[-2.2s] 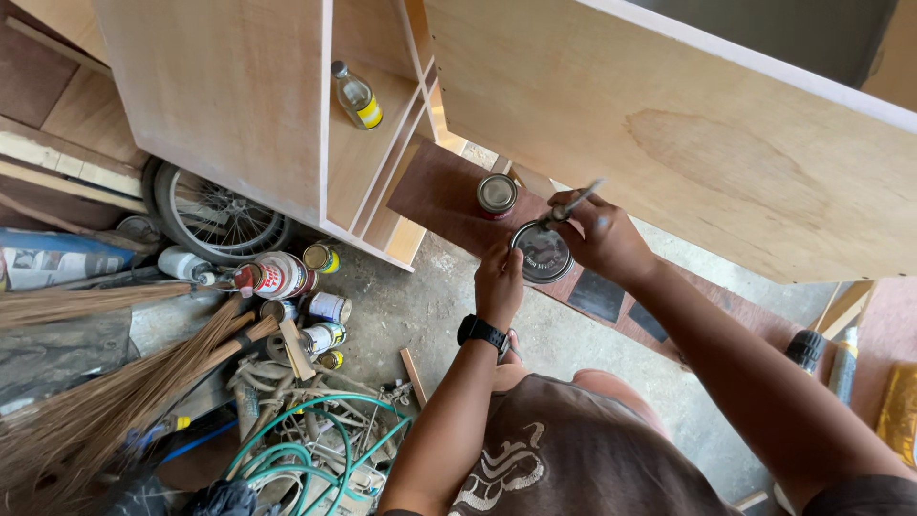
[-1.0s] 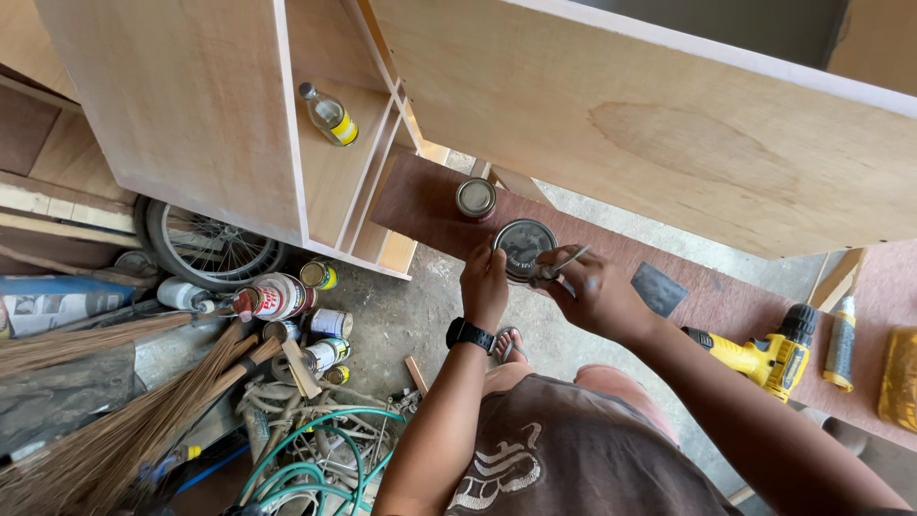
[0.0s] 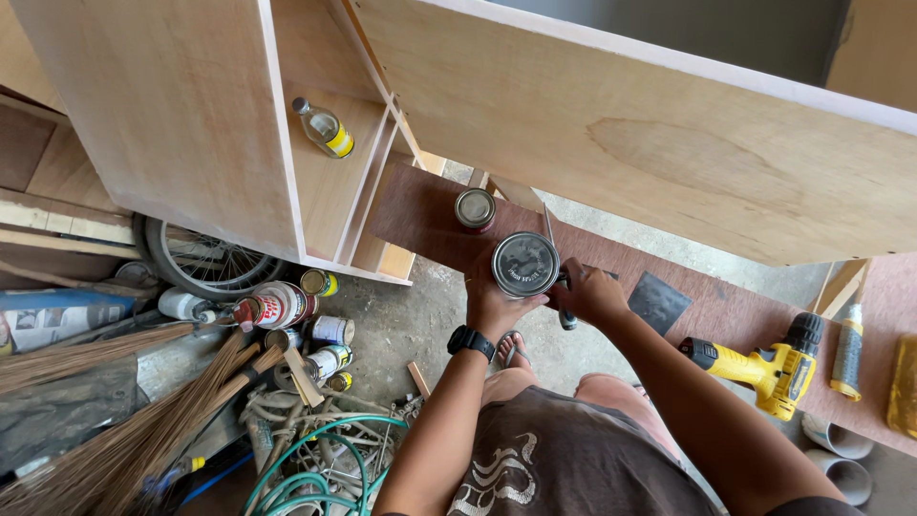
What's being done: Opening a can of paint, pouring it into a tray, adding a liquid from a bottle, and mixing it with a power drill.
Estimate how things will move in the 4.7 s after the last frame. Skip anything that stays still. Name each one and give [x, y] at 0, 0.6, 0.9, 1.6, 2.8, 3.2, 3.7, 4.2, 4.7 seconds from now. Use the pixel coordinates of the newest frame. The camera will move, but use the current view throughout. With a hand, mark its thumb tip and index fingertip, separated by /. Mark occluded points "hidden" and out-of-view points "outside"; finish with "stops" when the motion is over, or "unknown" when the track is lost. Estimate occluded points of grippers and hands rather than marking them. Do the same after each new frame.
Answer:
large red and blue paint can: [524, 265] [450, 259] [361, 201] [333, 179] [452, 213] [466, 215] stops
small red can: [474, 209] [474, 209] [474, 209] [474, 209] [513, 220] [517, 229] stops
glass bottle with yellow label: [325, 130] [325, 130] [325, 130] [325, 130] [325, 130] [325, 130] [321, 122] [362, 145] [508, 297]
small grey bottle cap: [301, 105] [301, 105] [301, 105] [301, 105] [301, 105] [301, 105] [329, 124] [361, 146] [469, 284]
left hand: [545, 303]/[499, 247] [476, 283]/[429, 250] [399, 206]/[338, 193] [367, 176]/[312, 182] [472, 237]/[426, 201] [439, 254]/[409, 203] [335, 100]/[323, 123] [368, 146]/[356, 131] [487, 287]/[468, 267]
right hand: [552, 287]/[567, 275] [564, 283]/[574, 267] [568, 297]/[569, 283] [574, 293]/[571, 288] [508, 249]/[512, 185] [511, 257]/[524, 202] [487, 248]/[486, 220] [526, 286]/[521, 264] [628, 361]/[623, 345]

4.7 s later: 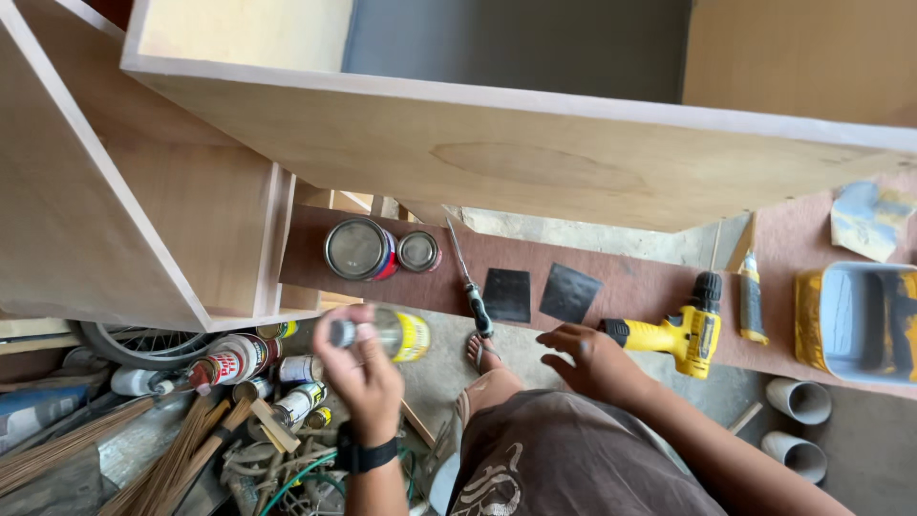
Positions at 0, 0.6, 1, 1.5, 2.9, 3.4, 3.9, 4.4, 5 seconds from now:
screwdriver: [468, 282] [462, 274] [522, 301] [536, 319] [548, 297] [519, 269] [527, 286] stops
glass bottle with yellow label: [390, 334] [453, 383] [449, 317] [477, 256] hidden [493, 350] [543, 346] [590, 355] [737, 405]
small grey bottle cap: [341, 334] [433, 360] [449, 302] [476, 243] hidden hidden hidden hidden hidden
left hand: [363, 331]/[343, 314] [440, 356]/[445, 339] [475, 303]/[461, 279] [497, 244]/[485, 227] [524, 258]/[499, 284] [589, 437]/[555, 418] [622, 446]/[601, 429] [649, 438]/[624, 423] outside/[855, 479]
right hand: [543, 358]/[537, 342] [461, 304]/[476, 286] [524, 329]/[531, 312] [555, 362]/[546, 319] [557, 333]/[560, 315] [531, 301]/[537, 283] [555, 368]/[564, 325] [638, 363]/[638, 356] [730, 466]/[738, 392]

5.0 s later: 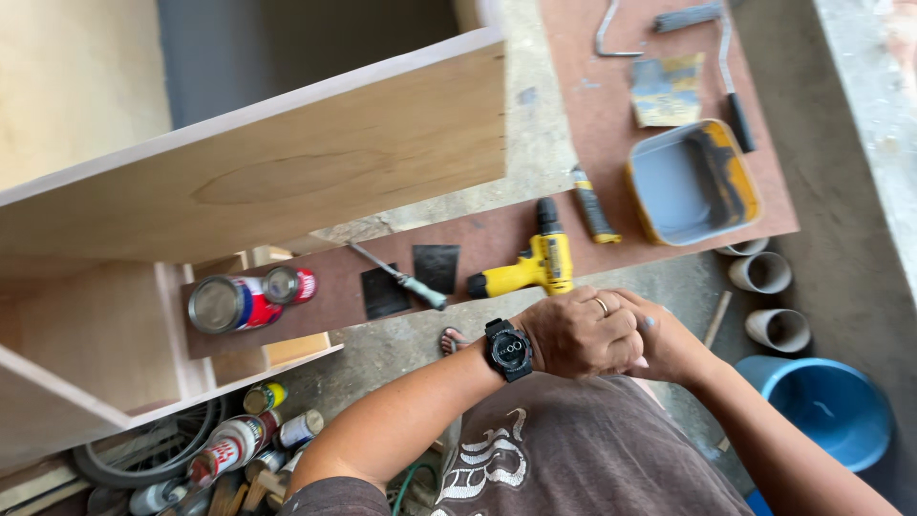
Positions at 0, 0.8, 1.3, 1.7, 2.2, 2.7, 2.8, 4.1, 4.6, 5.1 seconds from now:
glass bottle with yellow label: [533, 313] [713, 306] [785, 264] [815, 228] [800, 203] [770, 190] [763, 189] [749, 180] stops
left hand: [645, 359]/[623, 339] [722, 320]/[700, 307] [654, 299]/[650, 297] [682, 295]/[666, 294] [674, 297]/[660, 289] [675, 300]/[663, 288] [672, 299]/[661, 285] [665, 301]/[654, 287] [658, 298]/[655, 286] [671, 276]/[669, 262]
right hand: [601, 368]/[587, 298] [700, 334]/[692, 273] [773, 297]/[768, 231] [812, 263]/[801, 200] [806, 239]/[800, 181] [796, 222]/[775, 169] [793, 220]/[771, 169] [782, 210]/[758, 164] stops

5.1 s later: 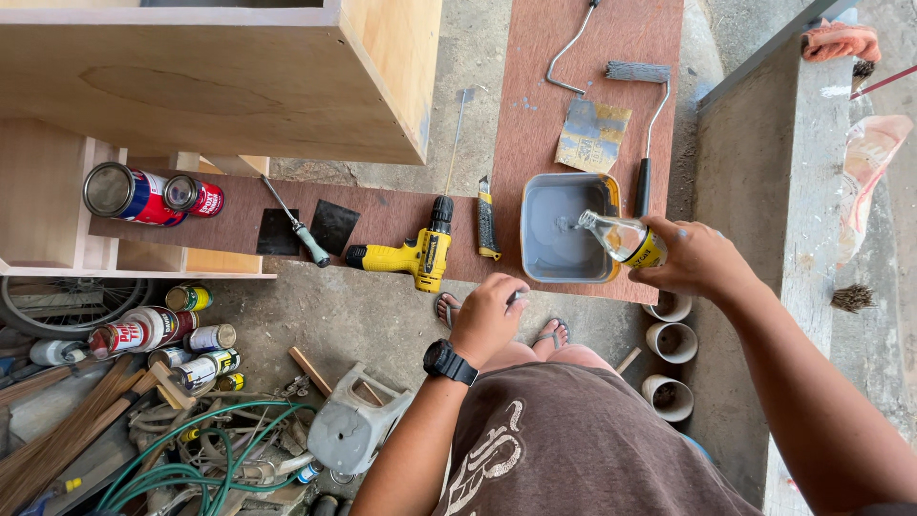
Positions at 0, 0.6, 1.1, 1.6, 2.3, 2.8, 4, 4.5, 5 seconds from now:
glass bottle with yellow label: [626, 239] [591, 274] [556, 292] [424, 285] outside [21, 175] stops
small grey bottle cap: [513, 297] [532, 256] [515, 268] [353, 280] outside outside stops
left hand: [522, 301]/[526, 289] [529, 260]/[530, 242] [513, 274]/[509, 251] [383, 279]/[378, 259] [64, 249]/outside [65, 175]/[12, 175] [345, 260]/[333, 280] [427, 290]/[426, 251] [388, 232]/[407, 232]
right hand: [634, 280]/[639, 227] [579, 309]/[589, 241] [558, 329]/[557, 256] [455, 318]/[438, 258] [138, 284]/[121, 245] [222, 264]/[221, 253] [414, 255]/[414, 255] [466, 307]/[474, 298] [401, 297]/[411, 288]

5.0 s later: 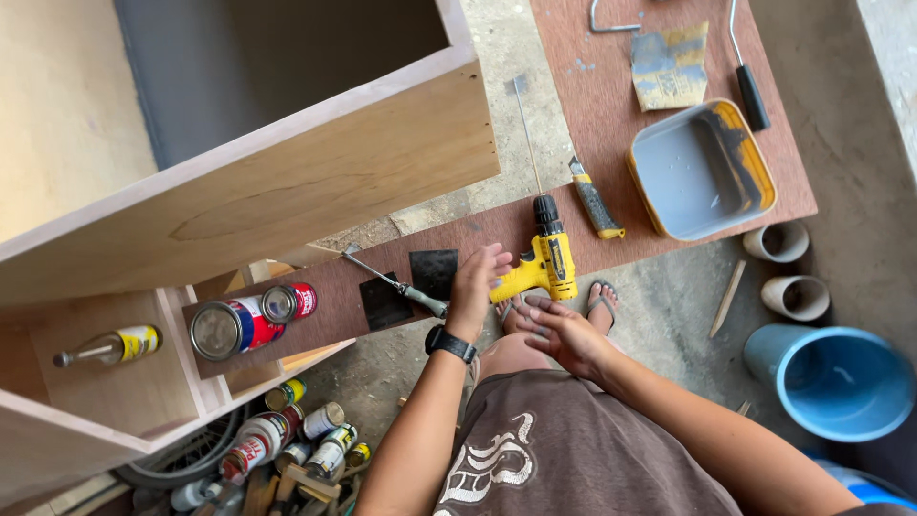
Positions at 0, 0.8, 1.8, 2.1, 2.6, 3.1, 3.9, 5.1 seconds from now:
left hand: [487, 252]/[500, 245] [507, 284]/[500, 264] [442, 243]/[462, 234] [462, 240]/[474, 243] [412, 244]/[449, 215] [393, 230]/[452, 208] [467, 249]/[480, 226] [500, 259]/[494, 255]
right hand: [528, 312]/[525, 299] [593, 291]/[534, 288] [482, 246]/[445, 221] [467, 260]/[461, 213] [443, 316]/[438, 257] [528, 263]/[476, 227] [512, 297]/[521, 290] [523, 268]/[539, 278]

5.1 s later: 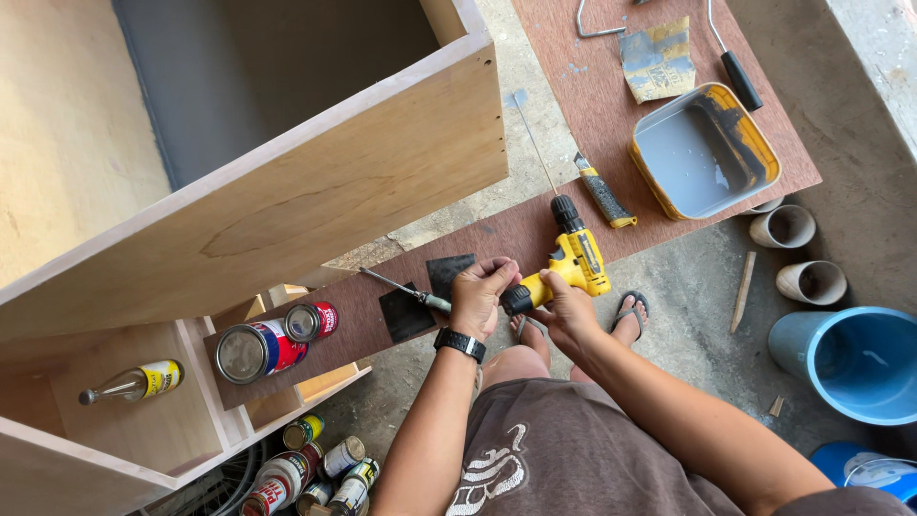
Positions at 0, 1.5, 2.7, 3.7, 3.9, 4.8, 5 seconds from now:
yellow power drill with mixing rod: [569, 262] outside outside outside outside outside outside
yellow square paint tray: [705, 152] [705, 152] [698, 154] [685, 160] stops
left hand: [514, 263]/[508, 260] [647, 204]/[642, 196] [664, 199]/[659, 209] [646, 194]/[627, 167] stops
right hand: [538, 268]/[554, 279] outside outside outside/[903, 43] outside/[907, 44] [898, 44]/[866, 46] [890, 44]/[871, 48]

